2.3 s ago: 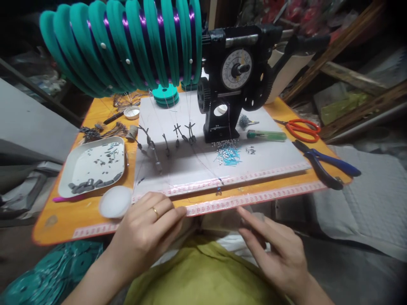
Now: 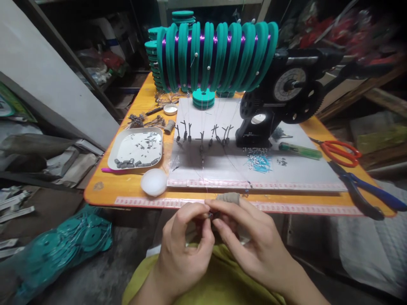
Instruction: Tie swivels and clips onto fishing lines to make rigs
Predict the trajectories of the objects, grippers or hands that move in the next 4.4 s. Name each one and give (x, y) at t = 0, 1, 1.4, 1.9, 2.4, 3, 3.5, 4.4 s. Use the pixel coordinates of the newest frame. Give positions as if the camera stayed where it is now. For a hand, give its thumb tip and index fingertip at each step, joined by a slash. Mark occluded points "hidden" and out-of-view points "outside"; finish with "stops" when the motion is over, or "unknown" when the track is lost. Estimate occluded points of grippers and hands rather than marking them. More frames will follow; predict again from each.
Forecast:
thin fishing line with swivel and beads: (211, 215) (215, 216) (216, 215) (225, 205) (219, 206) (234, 206) (217, 215) (247, 227)
left hand: (204, 224)/(207, 210) (217, 217)/(216, 219) (210, 220)/(212, 223) (208, 209)/(212, 213) (210, 206)/(212, 210) (209, 207)/(213, 209) (215, 214)/(211, 213) (248, 230)/(238, 236)
right hand: (219, 220)/(208, 205) (229, 218)/(215, 218) (229, 212)/(224, 206) (253, 217)/(246, 203) (232, 224)/(224, 204) (270, 229)/(264, 209) (277, 252)/(265, 252) (290, 245)/(301, 246)

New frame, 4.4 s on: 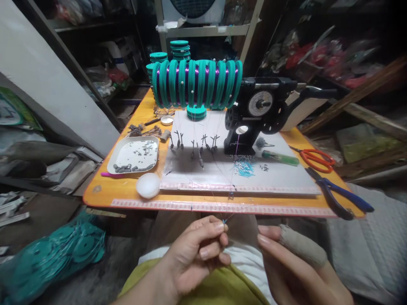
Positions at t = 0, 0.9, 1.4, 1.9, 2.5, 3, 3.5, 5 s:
thin fishing line with swivel and beads: (226, 222) (201, 196) (210, 218) (208, 218) (214, 215) (232, 230) (231, 232) (213, 217)
left hand: (226, 225)/(219, 231) (194, 206)/(201, 206) (211, 218)/(204, 228) (201, 226)/(210, 227) (212, 221)/(207, 229) (235, 229)/(233, 230) (226, 235)/(229, 241) (205, 218)/(209, 225)
right hand: (263, 238)/(262, 232) (211, 189)/(202, 192) (218, 219)/(216, 214) (216, 229)/(204, 233) (232, 209)/(222, 207) (250, 242)/(234, 233) (251, 243)/(239, 243) unknown

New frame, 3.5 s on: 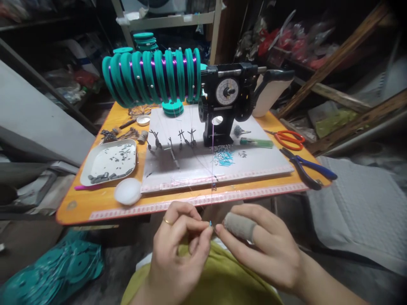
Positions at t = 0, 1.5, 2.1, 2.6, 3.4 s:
thin fishing line with swivel and beads: (211, 224) (192, 212) (192, 221) (189, 219) (193, 221)
left hand: (206, 227)/(209, 233) (185, 216)/(188, 222) (189, 219)/(183, 229) (194, 222)/(187, 231) (191, 222)/(187, 232)

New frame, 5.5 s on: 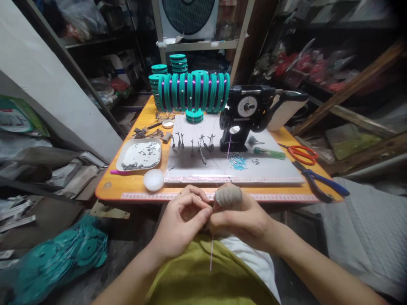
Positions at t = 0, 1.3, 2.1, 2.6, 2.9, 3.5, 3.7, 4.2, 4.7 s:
thin fishing line with swivel and beads: (212, 213) (217, 212) (217, 212) (217, 204) (215, 203) (217, 211) (220, 209) (211, 199) (204, 199)
left hand: (213, 209)/(209, 217) (217, 211)/(213, 218) (219, 208)/(211, 219) (218, 215)/(226, 217) (213, 213)/(217, 216) (214, 210)/(213, 218) (216, 213)/(217, 218) (209, 214)/(217, 213) (200, 202)/(202, 207)
right hand: (210, 217)/(210, 218) (217, 222)/(221, 221) (218, 218)/(221, 219) (219, 191)/(216, 197) (222, 197)/(214, 196) (226, 220)/(217, 221) (235, 221)/(222, 217) (215, 196)/(206, 199) (212, 202)/(205, 199)

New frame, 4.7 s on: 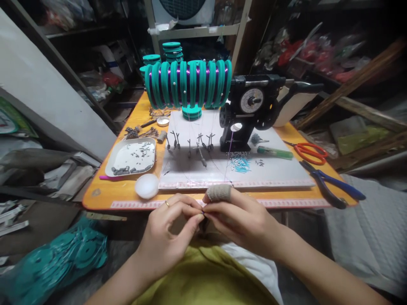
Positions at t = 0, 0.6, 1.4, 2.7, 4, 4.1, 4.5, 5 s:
thin fishing line with swivel and beads: (203, 212) (208, 215) (212, 208) (214, 201) (214, 199) (214, 198) (212, 205) (217, 207)
left hand: (197, 215)/(200, 222) (212, 215)/(204, 223) (212, 193)/(214, 198) (213, 204)/(214, 199) (214, 202)/(217, 203) (213, 203)/(216, 203) (197, 216)/(203, 205) (201, 218)/(215, 210)
right hand: (212, 216)/(203, 212) (216, 216)/(209, 221) (221, 209)/(219, 211) (216, 202)/(211, 202) (212, 209)/(209, 198) (211, 210)/(209, 200) (221, 204)/(215, 205) (220, 210)/(218, 206)

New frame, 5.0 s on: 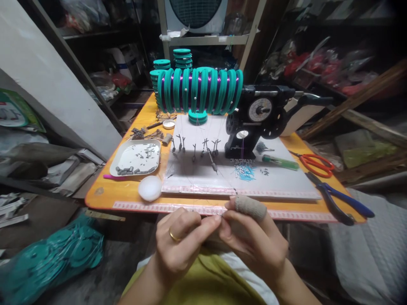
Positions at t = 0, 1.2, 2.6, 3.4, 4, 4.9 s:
thin fishing line with swivel and beads: (222, 215) (216, 227) (191, 235) (216, 217) (204, 228) (199, 226)
small metal clip: hidden hidden (130, 188) (212, 221) hidden hidden
left hand: (204, 225)/(220, 218) (214, 222)/(216, 222) (124, 189)/(125, 192) (209, 222)/(214, 220) (206, 239)/(205, 243) unknown
right hand: (224, 218)/(222, 214) (226, 234)/(220, 234) (202, 235)/(197, 242) (221, 216)/(221, 220) (204, 235)/(200, 232) (317, 194)/(335, 177)

